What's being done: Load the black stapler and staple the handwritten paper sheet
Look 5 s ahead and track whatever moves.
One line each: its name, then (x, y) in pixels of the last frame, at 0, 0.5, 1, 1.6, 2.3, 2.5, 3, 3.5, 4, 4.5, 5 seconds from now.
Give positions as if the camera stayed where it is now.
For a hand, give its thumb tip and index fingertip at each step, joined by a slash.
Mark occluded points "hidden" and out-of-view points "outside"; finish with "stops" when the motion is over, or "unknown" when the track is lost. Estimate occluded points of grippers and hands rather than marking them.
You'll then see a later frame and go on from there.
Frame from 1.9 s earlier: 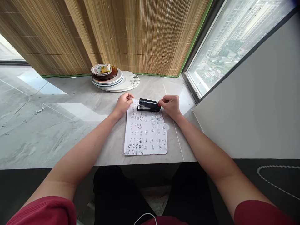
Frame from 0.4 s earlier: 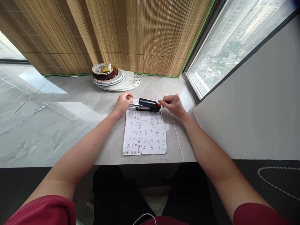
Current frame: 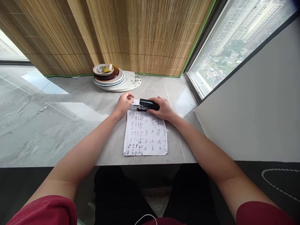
black stapler: (149, 105) (150, 99) (150, 101) (153, 97) (149, 107) (148, 108) (147, 108) (149, 108) (149, 108) (147, 108) (153, 103)
short metal staple strip: hidden hidden hidden (137, 96) hidden hidden hidden hidden hidden (170, 98) (170, 98)
left hand: (133, 102)/(134, 98) (139, 98)/(139, 98) (137, 93)/(139, 99) (138, 95)/(139, 98) (141, 108)/(139, 109) (142, 115)/(140, 115) (138, 104)/(141, 107) (122, 100)/(127, 95) (123, 99)/(127, 98) (130, 94)/(132, 95) (141, 102)/(141, 103)
right hand: (148, 110)/(148, 102) (153, 105)/(147, 101) (150, 108)/(143, 107) (155, 101)/(152, 96) (146, 111)/(146, 102) (144, 114)/(139, 106) (151, 106)/(146, 104) (173, 96)/(171, 95) (172, 98)/(169, 98) (147, 113)/(144, 101) (152, 106)/(150, 99)

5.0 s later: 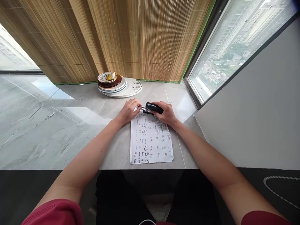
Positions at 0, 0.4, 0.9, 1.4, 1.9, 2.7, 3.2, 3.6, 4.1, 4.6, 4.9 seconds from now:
black stapler: (154, 108) (153, 110) (159, 110) (154, 113) (174, 98) (176, 129) (180, 128) (171, 130) (169, 131) stops
left hand: (141, 108)/(142, 108) (143, 112)/(145, 111) (144, 113)/(145, 113) (146, 113)/(143, 110) (154, 127)/(158, 122) (156, 140)/(166, 136) (157, 144)/(167, 137) stops
right hand: (152, 111)/(151, 104) (151, 113)/(150, 107) (157, 113)/(156, 105) (152, 116)/(150, 109) (172, 100)/(177, 94) (178, 129)/(173, 121) (180, 128)/(177, 120) (175, 131)/(168, 123) (174, 131)/(165, 125) stops

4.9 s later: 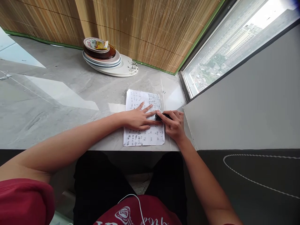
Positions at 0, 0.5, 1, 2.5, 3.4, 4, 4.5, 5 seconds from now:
black stapler: (161, 117) (166, 116) (181, 117) (140, 126) (140, 126) (132, 124) (128, 128) (132, 123)
right hand: (165, 120)/(157, 113) (167, 119)/(160, 110) (171, 114)/(174, 110) (134, 94)/(137, 88) (129, 92)/(131, 85) (135, 105)/(136, 102) (139, 117)/(134, 111) (143, 113)/(140, 108)

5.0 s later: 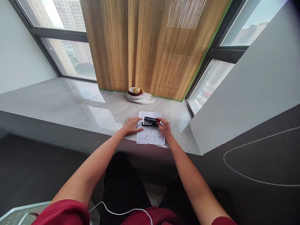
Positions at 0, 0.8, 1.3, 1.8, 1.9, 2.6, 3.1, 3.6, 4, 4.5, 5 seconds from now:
black stapler: (150, 122) (148, 122) (143, 122) (152, 120) stops
left hand: (143, 129)/(142, 120) (142, 128)/(140, 117) (134, 114)/(140, 114) (134, 118)/(136, 117) (138, 118)/(140, 119) (132, 113)/(133, 114) (136, 109)/(138, 109) (132, 114)/(135, 114) (139, 113)/(141, 114) (145, 117)/(147, 116) (146, 119)/(147, 118)
right hand: (157, 122)/(156, 119) (149, 123)/(150, 117) (148, 126)/(142, 125) (151, 121)/(153, 118) (150, 120)/(152, 116) (165, 116)/(165, 117) (166, 115)/(165, 113) (166, 111)/(164, 110) (152, 125)/(150, 114) (154, 121)/(151, 113) (154, 121)/(150, 114)

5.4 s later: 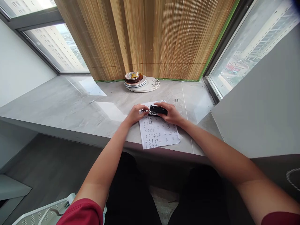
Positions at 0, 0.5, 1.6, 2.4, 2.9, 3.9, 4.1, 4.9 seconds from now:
black stapler: (158, 111) (165, 110) (163, 109) (178, 101) (188, 110) (182, 117) (182, 116) (181, 119)
handwritten paper sheet: (158, 128) (158, 128) (158, 128) (162, 124) (162, 121) (158, 122) (160, 123) (160, 123)
left hand: (149, 113)/(150, 112) (148, 113)/(151, 114) (145, 110)/(147, 110) (144, 111)/(148, 112) (164, 125)/(164, 117) (161, 128)/(173, 125) (160, 129)/(174, 126) (164, 132)/(176, 128)
right hand: (158, 114)/(154, 105) (164, 112)/(162, 103) (163, 111)/(161, 103) (177, 103)/(177, 96) (194, 112)/(190, 104) (185, 120)/(177, 112) (186, 119)/(178, 111) (185, 122)/(178, 115)

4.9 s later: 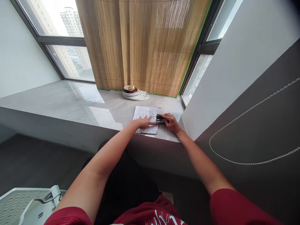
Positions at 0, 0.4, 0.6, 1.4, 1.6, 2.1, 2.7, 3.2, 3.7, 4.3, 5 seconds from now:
black stapler: (161, 119) (160, 119) (160, 118) (159, 118) (159, 118) (159, 119) (159, 118) (163, 117) (144, 110) (160, 116) (160, 116)
left hand: (148, 126)/(157, 124) (147, 127)/(157, 125) (149, 126)/(158, 125) (155, 127)/(160, 123) (155, 127)/(160, 123) (155, 128)/(160, 124) (155, 127)/(160, 124) (153, 128)/(157, 123) (136, 111)/(138, 113) (139, 112)/(140, 116) (147, 116)/(147, 119)
right hand: (163, 118)/(158, 114) (162, 118)/(158, 114) (161, 118)/(157, 113) (161, 118)/(156, 114) (161, 119)/(156, 114) (161, 118)/(156, 114) (161, 118)/(155, 114) (164, 119)/(161, 112) (144, 112)/(144, 106) (163, 108)/(162, 107) (131, 105)/(131, 102)

